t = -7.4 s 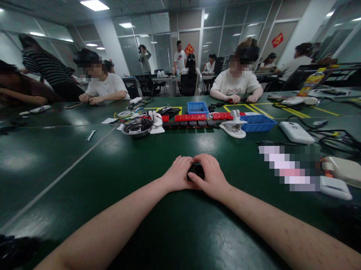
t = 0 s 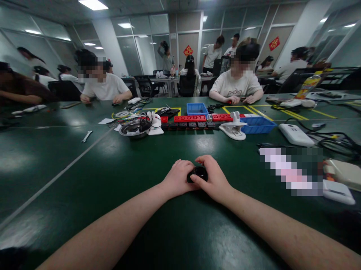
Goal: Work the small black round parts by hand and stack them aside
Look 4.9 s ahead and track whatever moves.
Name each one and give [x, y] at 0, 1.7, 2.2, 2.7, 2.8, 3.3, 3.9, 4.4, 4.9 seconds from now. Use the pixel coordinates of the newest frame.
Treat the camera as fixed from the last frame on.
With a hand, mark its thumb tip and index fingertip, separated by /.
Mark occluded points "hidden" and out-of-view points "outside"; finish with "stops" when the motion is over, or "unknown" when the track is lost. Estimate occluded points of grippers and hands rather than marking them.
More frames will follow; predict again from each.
small black round part: [198, 175] [200, 177] [200, 177] [200, 177] [200, 177] [200, 181] [196, 189] [201, 186] [200, 189]

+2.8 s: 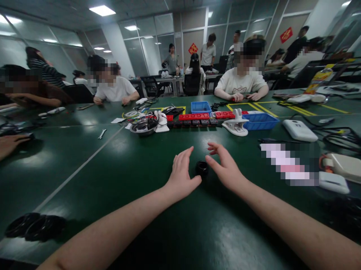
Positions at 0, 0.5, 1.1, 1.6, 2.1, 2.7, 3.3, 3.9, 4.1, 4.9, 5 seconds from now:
small black round part: [202, 169] [202, 171] [198, 178] [203, 175] [202, 178] [197, 177] [200, 173] [195, 167] [197, 170] [203, 169] [203, 169]
left hand: [201, 174]/[194, 149] [203, 179]/[201, 167] [204, 188]/[207, 169] [206, 189]/[204, 163] [203, 184]/[202, 173] [202, 189]/[205, 173] [203, 182]/[202, 169] [200, 173]/[199, 164] [201, 176]/[201, 166] [206, 177]/[201, 164] [204, 176]/[200, 165]
right hand: [207, 155]/[208, 143] [199, 168]/[198, 163] [203, 180]/[192, 177] [199, 174]/[199, 161] [198, 175]/[197, 170] [206, 180]/[196, 181] [197, 172]/[201, 165] [204, 165]/[195, 159] [207, 171]/[197, 171] [199, 165]/[202, 160] [198, 166]/[200, 162]

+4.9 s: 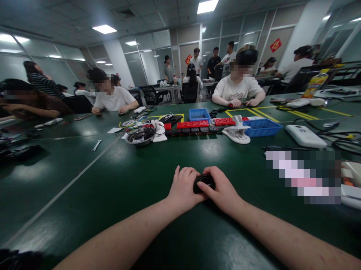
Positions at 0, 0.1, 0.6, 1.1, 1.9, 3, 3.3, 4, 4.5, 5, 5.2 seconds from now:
small black round part: [204, 184] [204, 184] [198, 188] [204, 187] [202, 192] [203, 189] [203, 191] [205, 191] [204, 191] [200, 194] [200, 194]
left hand: [208, 195]/[202, 179] [206, 193]/[201, 181] [204, 196]/[205, 184] [207, 200]/[205, 175] [204, 201]/[206, 186] [207, 202]/[205, 185] [205, 200]/[206, 186] [208, 204]/[207, 180] [208, 205]/[206, 189] stops
right hand: [199, 181]/[203, 175] [199, 182]/[201, 178] [207, 192]/[200, 198] [201, 188]/[200, 172] [204, 190]/[195, 185] [199, 189]/[202, 184] [203, 191]/[197, 186] [202, 194]/[200, 181] [199, 190]/[203, 185] [206, 199]/[199, 203] [206, 204]/[199, 211]

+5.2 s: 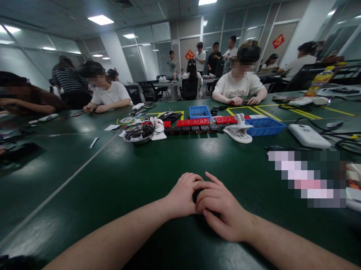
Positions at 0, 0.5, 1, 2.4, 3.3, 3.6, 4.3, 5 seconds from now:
left hand: [207, 208]/[206, 189] [210, 212]/[209, 182] [213, 214]/[209, 185] [209, 211]/[207, 178] [206, 209]/[206, 191] [203, 210]/[205, 196] [214, 217]/[204, 190] [203, 207]/[207, 195]
right hand: [207, 210]/[200, 218] [205, 198]/[199, 182] [207, 192]/[203, 175] [204, 202]/[202, 188] [206, 198]/[197, 194] [205, 212]/[201, 220] [197, 199]/[204, 188] [208, 203]/[199, 206]

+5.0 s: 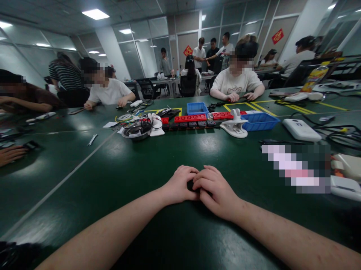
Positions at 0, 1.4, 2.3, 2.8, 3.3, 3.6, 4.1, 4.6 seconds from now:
small black round part: [196, 186] [199, 187] [202, 190] [201, 186] [194, 188] [196, 190] [201, 186] [199, 190]
left hand: [199, 196]/[202, 185] [201, 198]/[200, 185] [209, 209]/[204, 176] [204, 198]/[202, 182] [199, 199]/[200, 189] [202, 203]/[206, 179] [208, 203]/[205, 179] [200, 203]/[204, 182]
right hand: [202, 191]/[194, 193] [199, 188]/[194, 184] [195, 193]/[197, 181] [197, 185]/[198, 180] [205, 199]/[200, 210] [206, 198]/[196, 194] [193, 186]/[197, 178] [200, 192]/[194, 188]

